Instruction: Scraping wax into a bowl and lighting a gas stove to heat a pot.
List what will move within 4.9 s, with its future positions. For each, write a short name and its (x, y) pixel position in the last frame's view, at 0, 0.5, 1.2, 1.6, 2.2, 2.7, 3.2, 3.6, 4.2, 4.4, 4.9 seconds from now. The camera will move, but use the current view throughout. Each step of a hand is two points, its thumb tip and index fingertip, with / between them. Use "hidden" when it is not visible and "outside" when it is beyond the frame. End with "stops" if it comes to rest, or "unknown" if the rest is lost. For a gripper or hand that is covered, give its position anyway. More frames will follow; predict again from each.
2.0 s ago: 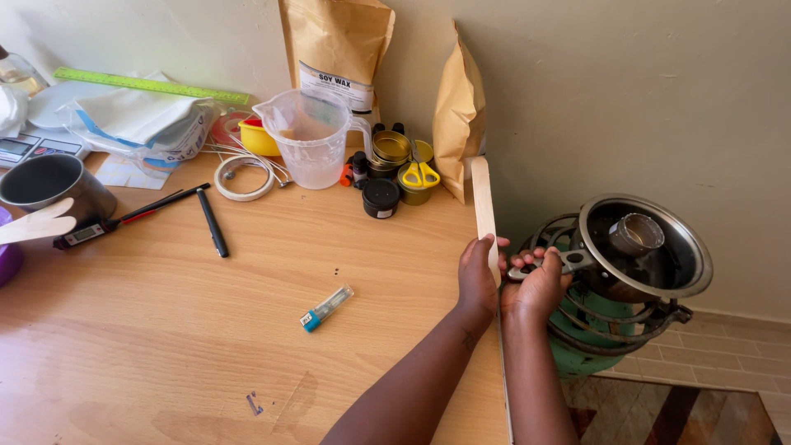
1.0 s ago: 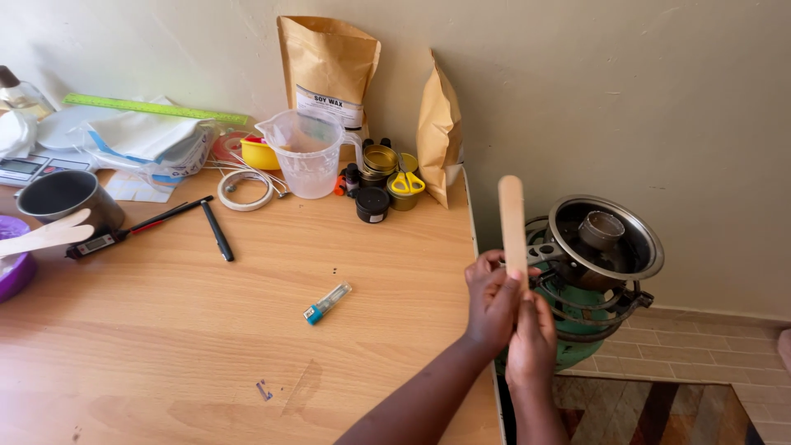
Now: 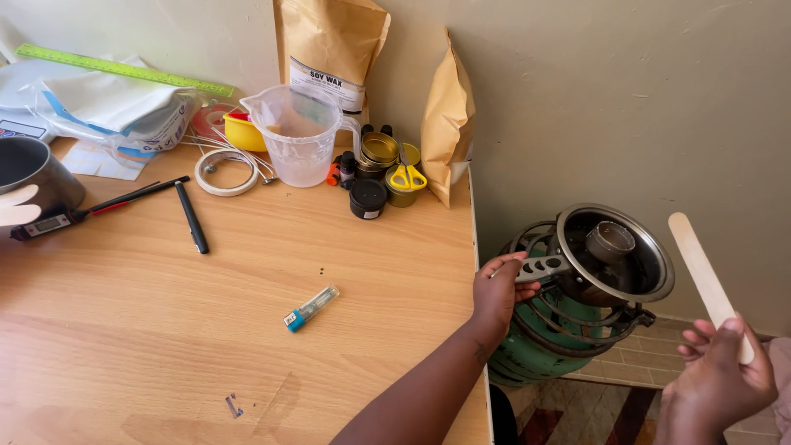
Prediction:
flat wooden stirring stick: (711, 287) (656, 278) (631, 282) (622, 278) (629, 276) (626, 275) (626, 276) (630, 280) (627, 280) (628, 279) (630, 286)
small round metal tin: (611, 241) (609, 239) (602, 248) (597, 248) (611, 252) (604, 251) (604, 253) (607, 259) (604, 254) (598, 253) (594, 256)
left hand: (517, 261)/(525, 257) (518, 261)/(519, 261) (517, 262)/(519, 261) (517, 260)/(517, 262) (516, 261)/(518, 262) (517, 261)/(519, 262) (517, 261)/(519, 262) (517, 261)/(519, 262) (519, 260)/(518, 262) (523, 269)/(507, 265) (531, 290)/(521, 277)
right hand: (730, 322)/(728, 313) (671, 293)/(676, 295) (639, 291)/(642, 293) (632, 287)/(634, 290) (636, 287)/(639, 289) (634, 285)/(636, 286) (633, 285)/(635, 286) (637, 289)/(639, 291) (632, 292)/(635, 294) (636, 285)/(648, 287) (644, 292)/(655, 298)

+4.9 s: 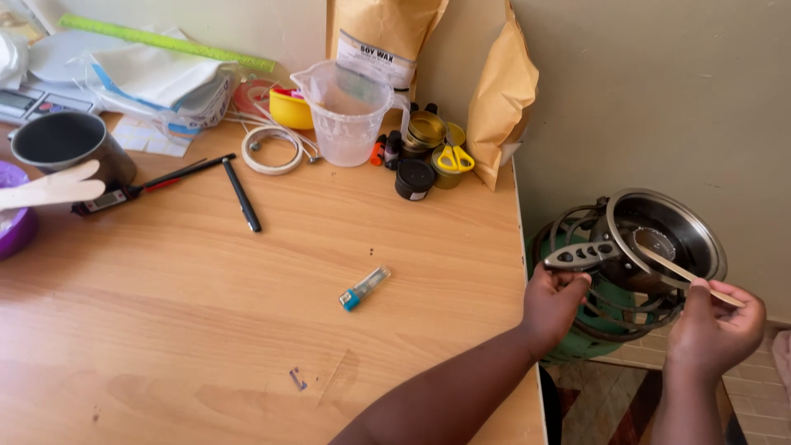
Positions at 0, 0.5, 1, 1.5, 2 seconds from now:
steel saucepan with perforated handle: (662, 242) (663, 245) (667, 238) (677, 211) (661, 196)
small round metal tin: (653, 245) (649, 251) (653, 248) (653, 229) (649, 234)
left hand: (587, 278)/(573, 264) (578, 264)/(556, 251) (577, 259)/(568, 255) (583, 253)/(562, 246) (579, 251)/(551, 240)
right hand: (704, 283)/(717, 289) (693, 293)/(703, 299) (702, 287)/(713, 295) (706, 271)/(718, 275) (709, 277)/(719, 279)

